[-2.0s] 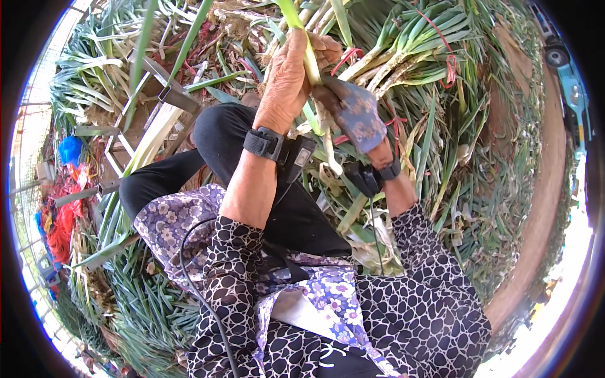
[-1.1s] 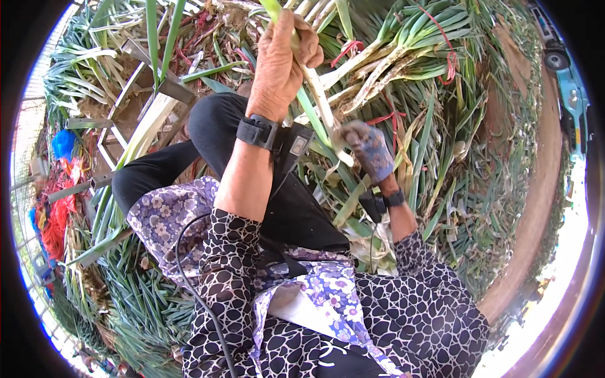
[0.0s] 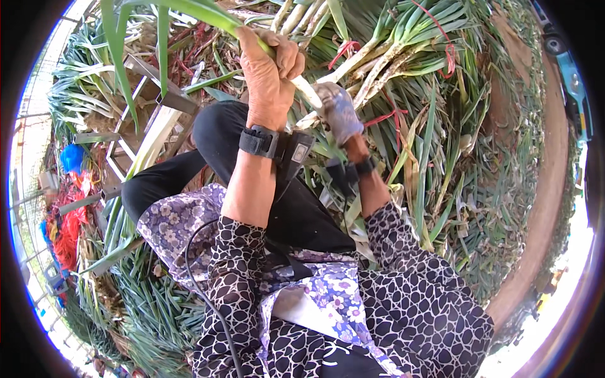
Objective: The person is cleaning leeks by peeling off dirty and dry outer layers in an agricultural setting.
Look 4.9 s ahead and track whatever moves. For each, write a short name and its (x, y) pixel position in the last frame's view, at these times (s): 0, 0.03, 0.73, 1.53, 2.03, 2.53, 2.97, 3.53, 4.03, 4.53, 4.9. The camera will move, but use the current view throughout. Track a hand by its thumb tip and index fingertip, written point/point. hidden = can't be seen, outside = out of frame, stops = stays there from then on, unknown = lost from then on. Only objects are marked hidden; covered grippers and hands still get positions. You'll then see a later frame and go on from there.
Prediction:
slender leek with straight white stalk: (263, 45) (263, 45) (261, 53) (265, 68) (308, 67) (304, 42) (298, 55) (333, 43) (322, 35) (272, 54) (242, 45)
left hand: (231, 33)/(269, 43) (234, 33)/(273, 43) (212, 39)/(271, 44) (207, 35)/(259, 40) (308, 43)/(312, 62) (323, 42)/(325, 71) (309, 38)/(314, 58) (330, 45)/(345, 68) (332, 54)/(340, 66) (285, 36)/(297, 55) (250, 25)/(261, 55)
right hand: (317, 99)/(314, 89) (314, 99)/(310, 92) (328, 123)/(327, 119) (389, 193)/(394, 183) (333, 132)/(334, 118) (337, 163)/(336, 147) (352, 163)/(344, 181) (350, 152)/(342, 159) (339, 152)/(332, 159) (333, 130)/(344, 111) (376, 182)/(369, 171)

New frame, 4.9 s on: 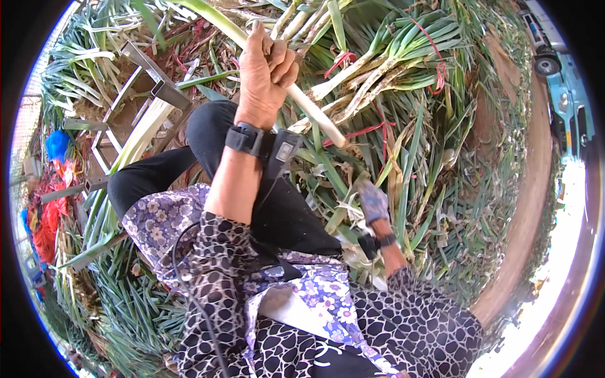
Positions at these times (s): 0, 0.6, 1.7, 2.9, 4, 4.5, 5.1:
slender leek with straight white stalk: (248, 45) (259, 49) (100, 174) hidden hidden hidden hidden
long leek with curved root end: hidden hidden hidden (407, 68) (362, 102) (309, 51) (320, 49)
left hand: (261, 26)/(267, 57) (290, 34)/(288, 69) (198, 62)/(207, 58) (297, 37)/(305, 47) (362, 52)/(369, 57) (271, 11)/(306, 24) (292, 13)/(320, 21)
right hand: (361, 189)/(354, 179) (327, 162)/(325, 146) (228, 60)/(210, 46) (382, 97)/(382, 103) (360, 133)/(381, 116) (379, 195)/(381, 188) (332, 95)/(349, 66)

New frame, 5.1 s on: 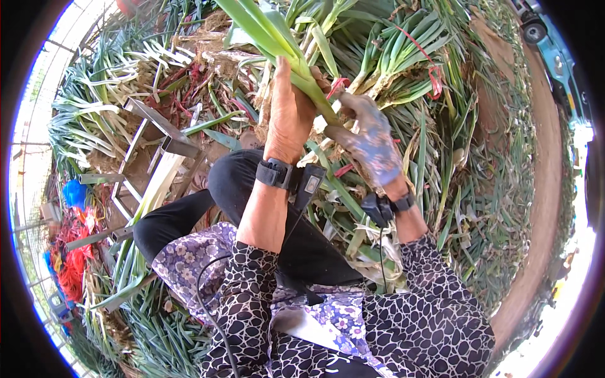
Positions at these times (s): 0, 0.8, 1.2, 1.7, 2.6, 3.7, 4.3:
long leek with curved root end: (312, 90) (299, 85) (308, 84) (304, 91) (307, 103) (302, 115) (291, 115)
long blue-green leek leaf: hidden hidden hidden (269, 73) (260, 91) (243, 96) (310, 120)
left hand: (277, 60)/(307, 60) (269, 61)/(292, 55) (293, 75)/(298, 74) (298, 88)/(303, 82) (306, 68)/(312, 60) (263, 58)/(314, 57) (241, 58)/(267, 67)
right hand: (332, 132)/(344, 100) (341, 163)/(346, 142) (353, 153)/(361, 141) (353, 164)/(352, 156) (325, 145)/(341, 114) (321, 155)/(322, 130) (392, 250)/(393, 248)

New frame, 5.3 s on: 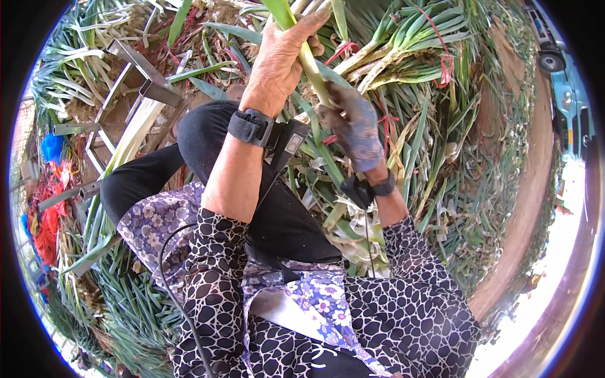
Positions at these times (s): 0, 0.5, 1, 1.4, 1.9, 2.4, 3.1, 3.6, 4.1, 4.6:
long leek with curved root end: (305, 55) (300, 78) (279, 79) (280, 72) (284, 74) (256, 54) (243, 43) (277, 51) (255, 56) outside
long blue-green leek leaf: (307, 59) (320, 75) (331, 78) (340, 81) (329, 77) (327, 73) (329, 64) (326, 68) (313, 77) (256, 50)
left hand: (317, 14)/(314, 22) (306, 4)/(291, 19) outside/(252, 9) outside/(253, 12) (243, 0)/(247, 14) outside/(218, 8) outside (213, 2)/(261, 6) (217, 6)/(262, 15) (366, 65)/(362, 70)
right hand: (323, 111)/(326, 86) (345, 219)/(341, 201) (371, 263)/(369, 251) (357, 170)/(367, 152) (366, 184)/(363, 175) (386, 237)/(393, 221) (388, 194)/(393, 184) (342, 154)/(352, 132) (391, 195)/(395, 188) (359, 145)/(365, 136)

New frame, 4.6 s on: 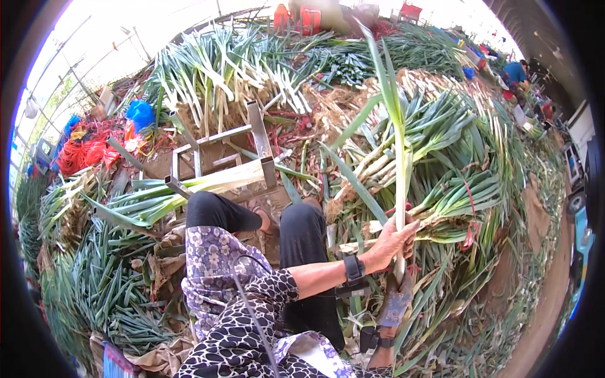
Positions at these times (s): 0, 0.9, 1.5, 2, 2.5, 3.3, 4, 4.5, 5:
long leek with curved root end: (402, 170) (219, 176) hidden hidden hidden hidden hidden hidden hidden
thick leek with broad fanned leaves: hidden hidden (432, 218) (432, 218) (445, 281) (450, 267) (422, 206) (414, 197) (412, 206)
thin leek with dirty stalk: hidden hidden hidden hidden (441, 270) (420, 249) stops
long blue-green leek leaf: (357, 186) (383, 198) (390, 208) (393, 217) (408, 254) (408, 254) hidden hidden hidden
left hand: (417, 222)/(413, 225) (395, 129)/(400, 140) (374, 173)/(377, 181) (387, 188)/(390, 195) (387, 188)/(388, 195) (413, 214)/(411, 219) (414, 206)/(415, 194) (409, 202)/(405, 192) (401, 210)/(395, 193)
right hand: (391, 277)/(396, 272) (370, 289)/(372, 284) (413, 256)/(415, 254) (415, 229)/(408, 231) (419, 302)/(422, 300) (424, 287)/(436, 284) (390, 264)/(395, 264) (382, 258)/(380, 261) (384, 255)/(383, 263)

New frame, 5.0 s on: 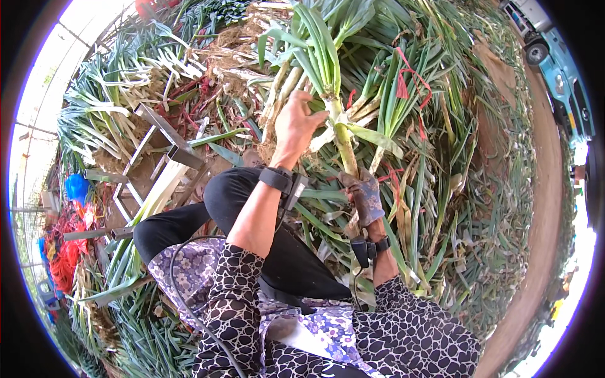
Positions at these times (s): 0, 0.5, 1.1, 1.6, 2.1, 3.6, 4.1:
thick leek with broad fanned leaves: (335, 109) (331, 122) (330, 132) (376, 142) (397, 180) (364, 159) (368, 155)
left hand: (330, 117)/(314, 103) (280, 91)/(284, 100) (325, 109)/(323, 106) (344, 104)/(339, 98) (379, 121)/(391, 129) (342, 101)/(379, 110) (341, 104)/(380, 111)
right hand: (341, 173)/(345, 180) (346, 196)/(356, 193) (334, 206)/(336, 198) (358, 216)/(366, 211) (405, 213)/(409, 198) (418, 136)/(418, 127) (370, 208)/(370, 205)

